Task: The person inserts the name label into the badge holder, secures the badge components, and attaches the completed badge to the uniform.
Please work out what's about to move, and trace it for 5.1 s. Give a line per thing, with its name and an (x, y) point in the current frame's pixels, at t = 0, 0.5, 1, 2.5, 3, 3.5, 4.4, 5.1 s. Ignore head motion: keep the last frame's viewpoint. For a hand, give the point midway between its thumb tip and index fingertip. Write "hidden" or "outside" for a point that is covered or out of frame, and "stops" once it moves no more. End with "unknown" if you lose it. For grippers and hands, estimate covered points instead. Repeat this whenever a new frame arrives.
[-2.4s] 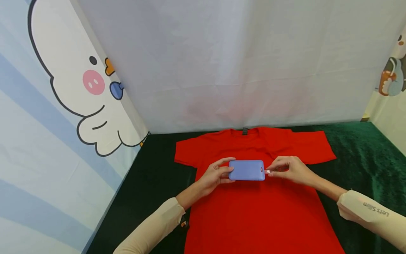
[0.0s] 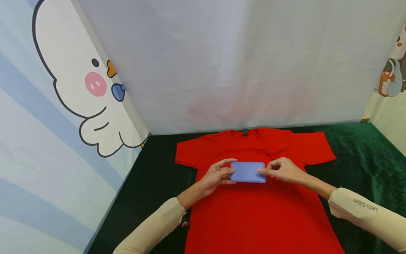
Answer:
blue badge holder: (248, 172) (248, 170) (249, 171) (245, 170) (244, 169) (244, 169) (261, 172) (259, 177)
metal badge clip with strap and pin: (266, 169) (268, 169) (268, 171) (271, 170) (270, 167) (267, 162) (262, 153) (256, 156)
left hand: (231, 162) (231, 161) (231, 162) (228, 161) (227, 161) (230, 164) (238, 166) (241, 148)
right hand: (259, 172) (262, 170) (264, 171) (263, 168) (264, 167) (262, 160) (256, 150) (250, 154)

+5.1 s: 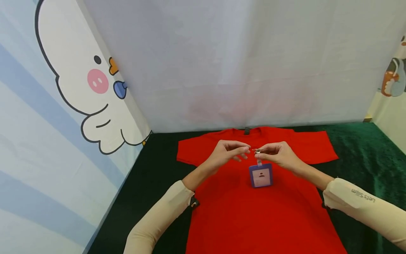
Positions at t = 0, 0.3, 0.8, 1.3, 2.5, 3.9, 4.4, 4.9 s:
blue badge holder: (261, 176) (259, 177) (258, 177) (258, 178) (260, 179) (259, 184) stops
metal badge clip with strap and pin: (258, 155) (256, 156) (255, 157) (254, 156) (255, 158) (253, 162) stops
left hand: (243, 147) (245, 150) (245, 150) (245, 149) (245, 149) (244, 154) stops

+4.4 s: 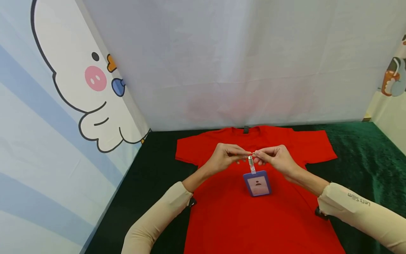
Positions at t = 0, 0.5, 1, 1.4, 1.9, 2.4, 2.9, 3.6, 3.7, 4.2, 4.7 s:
metal badge clip with strap and pin: (251, 162) (251, 163) (251, 163) (253, 160) (254, 156) (251, 154) (249, 157) (250, 162) (250, 162) (258, 163) (267, 162)
left hand: (242, 154) (242, 155) (242, 154) (244, 150) (246, 146) (244, 143) (241, 145) (243, 151) (245, 152) (253, 152) (260, 152)
right hand: (249, 153) (249, 154) (250, 154) (252, 151) (255, 147) (267, 140) (266, 150) (266, 153) (266, 152) stops

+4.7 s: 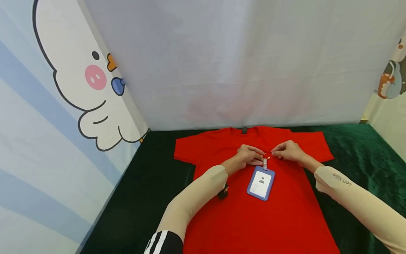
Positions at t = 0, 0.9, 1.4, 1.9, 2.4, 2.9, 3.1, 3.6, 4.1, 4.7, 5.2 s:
blue badge holder: (261, 183) (267, 181) (269, 181) (270, 180) (276, 180) stops
metal badge clip with strap and pin: (265, 163) (269, 161) (271, 160) stops

